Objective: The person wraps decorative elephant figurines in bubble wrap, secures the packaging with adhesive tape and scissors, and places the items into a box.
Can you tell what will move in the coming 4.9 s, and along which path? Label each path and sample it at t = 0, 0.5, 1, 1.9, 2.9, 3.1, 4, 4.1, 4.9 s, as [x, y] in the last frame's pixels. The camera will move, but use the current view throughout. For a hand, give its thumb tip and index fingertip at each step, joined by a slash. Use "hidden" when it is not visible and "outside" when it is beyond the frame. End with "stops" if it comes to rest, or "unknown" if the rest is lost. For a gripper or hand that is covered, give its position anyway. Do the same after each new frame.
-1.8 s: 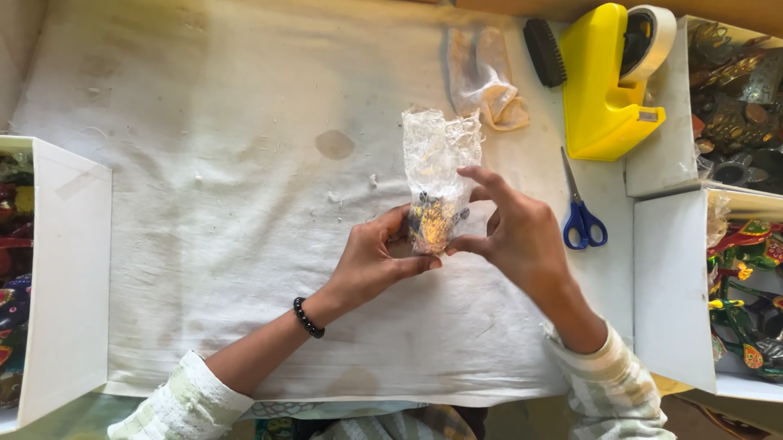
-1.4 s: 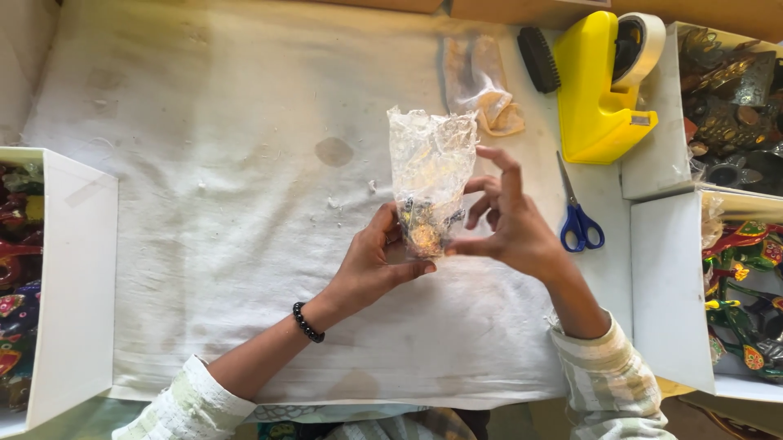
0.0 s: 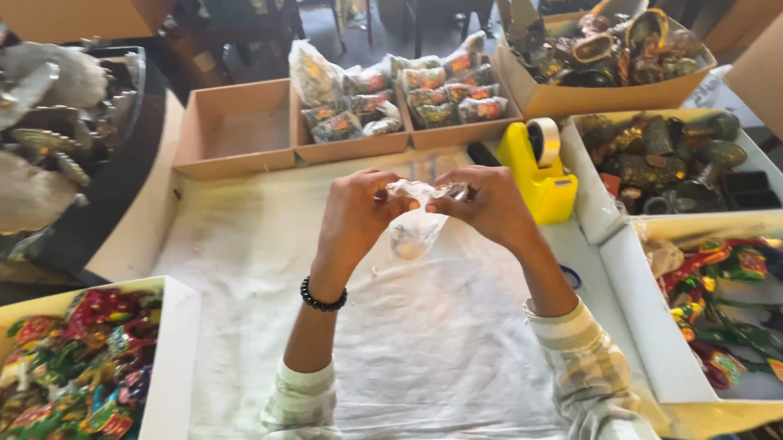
bubble-wrapped elephant figurine: [418, 218] [420, 224] [362, 288] [351, 275] [346, 275] [348, 273] [345, 274] [342, 274] [345, 280]
blue-handled scissors: [568, 275] [568, 275] [549, 254] [453, 274] [414, 281] [418, 277] [399, 271] [402, 269] [390, 264]
left hand: [419, 200]/[404, 176] [422, 272]/[425, 226] [362, 290]/[370, 265] [390, 295]/[382, 253] [377, 316]/[363, 277] [376, 314]/[364, 278] [373, 315]/[362, 278] [372, 315]/[361, 267] [369, 316]/[342, 276]
right hand: [428, 208]/[438, 187] [426, 218]/[431, 203] [551, 296]/[555, 263] [466, 283]/[457, 282] [418, 284]/[414, 292] [421, 280]/[420, 289] [400, 276]/[399, 284] [405, 270]/[400, 279] [389, 270]/[391, 275]

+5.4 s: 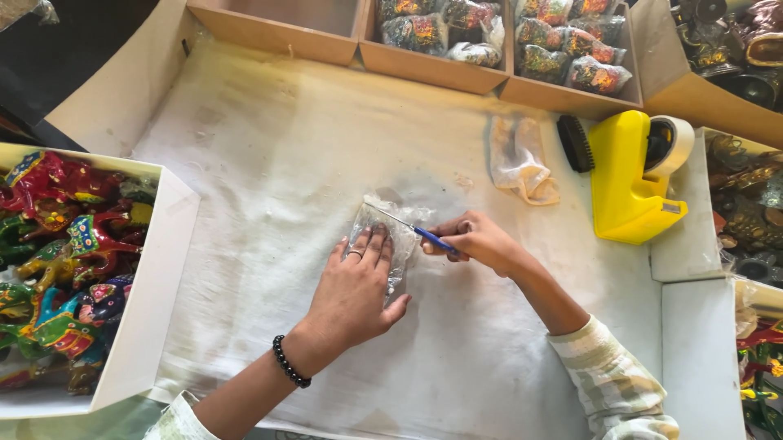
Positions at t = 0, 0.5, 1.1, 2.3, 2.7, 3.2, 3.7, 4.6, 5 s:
bubble-wrapped elephant figurine: [387, 242] [391, 243] [388, 245] [387, 250] [384, 250] [384, 258] stops
blue-handled scissors: [418, 231] [417, 230] [410, 232] [462, 228] [546, 139] [632, 133] outside [715, 217] [719, 222]
small bubble wrap scrap: hidden hidden hidden [389, 193] [525, 47] [654, 81] [678, 104] [714, 140] [715, 139]
right hand: [431, 245]/[425, 247] [435, 244]/[420, 242] [426, 246]/[410, 241] [474, 242]/[466, 251] [548, 153]/[530, 159] [649, 138]/[615, 137] outside/[777, 170] [703, 236]/[719, 235] [709, 246]/[728, 243]

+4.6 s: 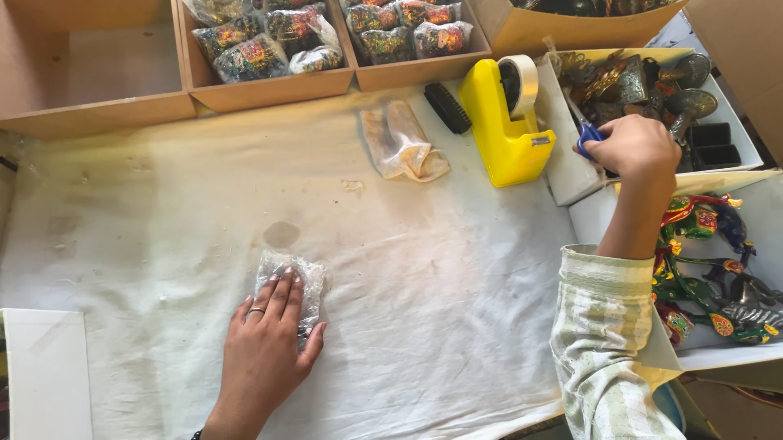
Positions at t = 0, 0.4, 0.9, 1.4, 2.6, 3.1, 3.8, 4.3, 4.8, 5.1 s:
bubble-wrapped elephant figurine: [292, 291] [293, 289] [292, 289] [294, 289] [267, 328] [256, 329] [262, 334] [279, 315] [332, 293] [346, 296]
blue-handled scissors: [584, 126] [590, 128] [585, 102] [593, 95] hidden [427, 192] [485, 215] [509, 223] [518, 227] [518, 227]
left hand: [319, 325]/[298, 277] [319, 324]/[299, 279] [319, 325]/[297, 277] [319, 325]/[299, 277] [213, 292]/[214, 279] [224, 298]/[217, 298] [246, 306]/[236, 305] [255, 302]/[227, 300] [312, 290]/[294, 275] [285, 301]/[306, 296]
right hand: [579, 147]/[594, 140] [589, 153]/[605, 143] [581, 125]/[606, 107] [594, 115]/[610, 92] unknown

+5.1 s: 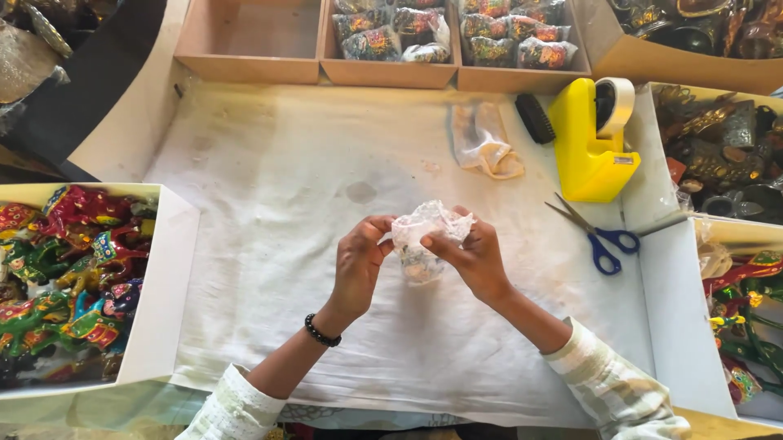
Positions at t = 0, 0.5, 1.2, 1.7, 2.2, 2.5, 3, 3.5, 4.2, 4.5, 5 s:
bubble-wrapped elephant figurine: [427, 241] [432, 254] [429, 256] [422, 255] [418, 265] [425, 265] [421, 276] [433, 265] [426, 265] [421, 266] [418, 255]
left hand: [378, 230]/[393, 233] [404, 246]/[423, 238] [413, 257]/[410, 247] [416, 256]/[413, 236] [415, 266]/[414, 248] [421, 277]/[424, 248] [420, 278]/[433, 252] [423, 274]/[439, 250] [423, 273]/[434, 251] [415, 265]/[432, 248] [409, 271]/[422, 237]
right hand: [425, 239]/[429, 230] [428, 249]/[435, 243] [412, 276]/[428, 238] [430, 260]/[454, 246] [431, 270]/[438, 244] [444, 270]/[450, 256] [435, 277]/[438, 269] [449, 257]/[456, 249] [443, 266]/[430, 253] [435, 278]/[422, 269] [432, 285]/[422, 282]

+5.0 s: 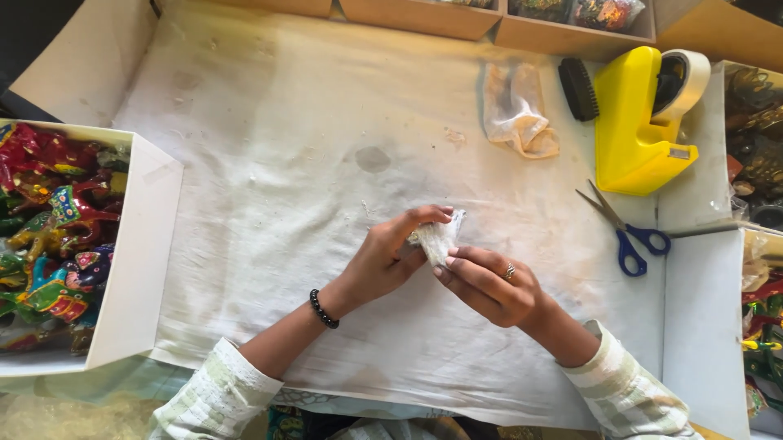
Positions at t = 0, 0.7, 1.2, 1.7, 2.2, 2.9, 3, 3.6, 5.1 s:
bubble-wrapped elephant figurine: [437, 236] [429, 221] [436, 231] [441, 236] stops
strip of clear tape: hidden hidden hidden [686, 136] [687, 132] [682, 147] [681, 146] [688, 146] [684, 160]
left hand: [423, 251]/[444, 217] [434, 243]/[437, 207] [438, 252]/[439, 211] [443, 257]/[449, 221] stops
right hand: [449, 271]/[440, 268] [442, 257]/[434, 253] [745, 126]/[776, 88] [693, 144]/[737, 113] [694, 142]/[772, 124] [679, 168]/[773, 131] [676, 168]/[759, 130] [681, 166]/[738, 137] [686, 163]/[732, 139]

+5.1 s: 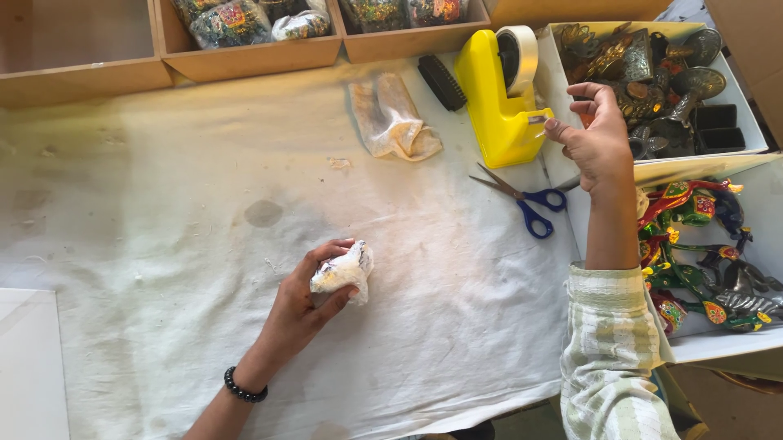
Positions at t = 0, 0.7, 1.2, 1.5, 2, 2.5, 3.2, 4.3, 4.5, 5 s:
bubble-wrapped elephant figurine: [345, 270] [345, 272] [345, 273] [345, 274] [344, 274] [330, 262] [328, 267] [307, 245] [312, 247] [318, 248]
strip of clear tape: [542, 122] [538, 118] [539, 108] [535, 113] [538, 126] [482, 175] [351, 273] hidden hidden hidden
left hand: [356, 291]/[348, 253] [356, 292]/[348, 253] [357, 295]/[350, 255] [355, 294]/[349, 255] [355, 294]/[349, 254] [337, 278]/[332, 245] [345, 283]/[335, 250] [318, 264]/[299, 224] [330, 276]/[293, 222] [339, 276]/[307, 233]
right hand: [544, 125]/[572, 92] [542, 125]/[565, 92] [546, 120]/[569, 90] [542, 127]/[556, 98] [537, 133]/[560, 95] [476, 191]/[478, 157] [357, 289]/[353, 265] [385, 278]/[343, 250] [390, 275]/[347, 245] [555, 101]/[566, 74]

